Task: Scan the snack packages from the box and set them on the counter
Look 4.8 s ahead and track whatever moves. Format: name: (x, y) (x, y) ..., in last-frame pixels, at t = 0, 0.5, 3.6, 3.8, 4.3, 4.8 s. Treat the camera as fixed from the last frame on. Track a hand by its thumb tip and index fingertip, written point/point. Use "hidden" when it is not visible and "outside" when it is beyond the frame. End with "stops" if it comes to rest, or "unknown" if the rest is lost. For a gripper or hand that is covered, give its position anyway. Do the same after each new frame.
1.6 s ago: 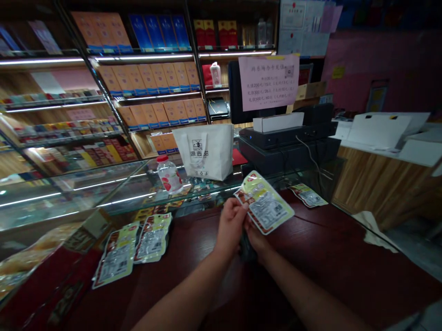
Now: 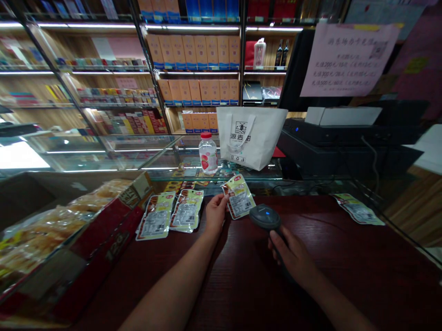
black handheld barcode scanner: (272, 230) (272, 230) hidden (280, 222) (272, 231) (269, 234)
green and silver snack packet: (239, 197) (238, 197) (184, 208) stops
green and silver snack packet: (358, 209) (358, 209) (267, 214) (238, 208) (232, 203) (232, 202)
left hand: (230, 195)/(230, 198) (229, 196)/(229, 199) (252, 204)/(243, 207) (228, 202)/(223, 204) (222, 200)/(220, 203) (221, 200)/(219, 202)

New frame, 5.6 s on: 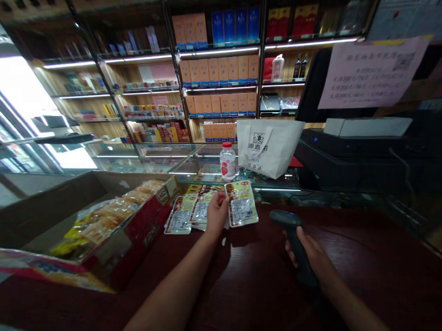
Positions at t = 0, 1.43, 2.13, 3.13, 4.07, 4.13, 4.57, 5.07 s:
black handheld barcode scanner: (293, 234) (298, 235) (331, 259) (340, 265) (298, 238) (296, 239) (299, 242) (300, 244)
green and silver snack packet: (242, 203) (190, 209) (190, 209) (189, 197) (259, 205) stops
right hand: (297, 226)/(284, 235) (301, 224)/(290, 234) (336, 248)/(319, 254) (344, 255)/(323, 258) (300, 235)/(290, 243) (299, 235)/(289, 245) (302, 245)/(295, 256) (300, 245)/(295, 259)

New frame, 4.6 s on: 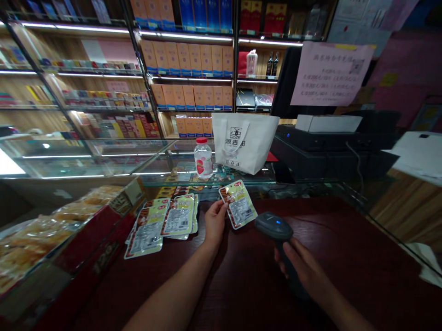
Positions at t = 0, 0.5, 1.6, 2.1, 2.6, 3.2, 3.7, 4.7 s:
black handheld barcode scanner: (280, 240) (280, 241) (289, 255) hidden hidden (290, 234) (290, 233) (278, 244)
green and silver snack packet: (179, 215) (179, 215) (179, 215) (179, 215) (179, 215) (179, 215) (190, 212) (230, 203)
green and silver snack packet: (238, 204) (238, 204) (322, 205) (330, 209) (340, 214) stops
left hand: (229, 203)/(230, 201) (229, 204)/(230, 201) (324, 195)/(321, 194) unknown
right hand: (282, 243)/(276, 254) (281, 243)/(276, 257) (276, 220)/(267, 234) unknown

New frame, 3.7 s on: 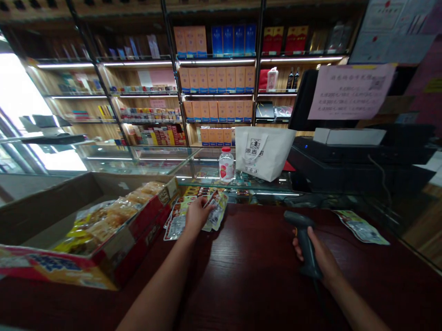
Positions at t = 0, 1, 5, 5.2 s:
black handheld barcode scanner: (303, 234) (290, 241) (302, 258) (297, 245)
green and silver snack packet: (215, 206) (249, 203) (336, 227) (336, 227)
green and silver snack packet: hidden (211, 210) (224, 207) (233, 208)
left hand: (215, 206)/(210, 208) (246, 209)/(243, 208) (218, 205)/(218, 206) (228, 210)/(228, 210)
right hand: (306, 226)/(293, 232) (292, 241)/(286, 253) (307, 260)/(293, 272) (300, 246)/(288, 256)

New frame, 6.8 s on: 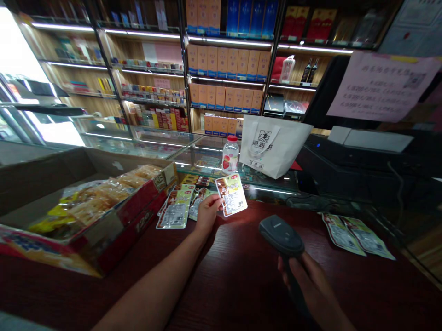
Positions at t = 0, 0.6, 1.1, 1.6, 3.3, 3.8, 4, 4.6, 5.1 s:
black handheld barcode scanner: (285, 251) (286, 250) (287, 250) (289, 250) (320, 234) (322, 234) (317, 234) (301, 242) (294, 244)
green and silver snack packet: (231, 194) (231, 193) (231, 193) (232, 195) (324, 224) (333, 229) (337, 231) stops
left hand: (224, 200)/(224, 200) (223, 200)/(223, 199) (224, 200)/(223, 200) (224, 201)/(222, 200) (302, 221)/(299, 225) unknown
right hand: (288, 256)/(279, 267) (289, 254)/(280, 266) (290, 255)/(281, 266) (292, 254)/(282, 265) (331, 238)/(309, 248) (331, 237)/(306, 237) (328, 237)/(305, 240) (304, 244)/(291, 248) (297, 244)/(284, 242)

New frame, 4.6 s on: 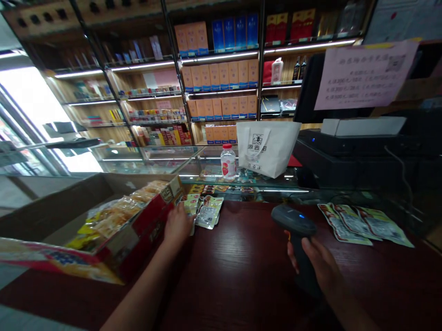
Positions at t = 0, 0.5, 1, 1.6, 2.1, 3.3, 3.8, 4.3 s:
black handheld barcode scanner: (298, 235) (294, 239) (291, 236) (289, 237) (284, 240) (293, 235) (304, 227) (307, 232)
green and silver snack packet: (189, 208) (188, 215) (207, 203) (242, 202) (240, 200) (288, 205) (303, 212) (326, 222)
left hand: (195, 215)/(186, 205) (191, 222)/(173, 209) (205, 205)/(204, 206) (235, 205)/(234, 209) (235, 203)/(235, 205) (278, 210)/(274, 215) unknown
right hand: (299, 236)/(290, 243) (295, 238)/(286, 238) (295, 235)/(288, 244) (293, 236)/(285, 245) (284, 241)/(282, 256) (298, 239)/(289, 249) (313, 228)/(294, 227) (310, 229)/(292, 229)

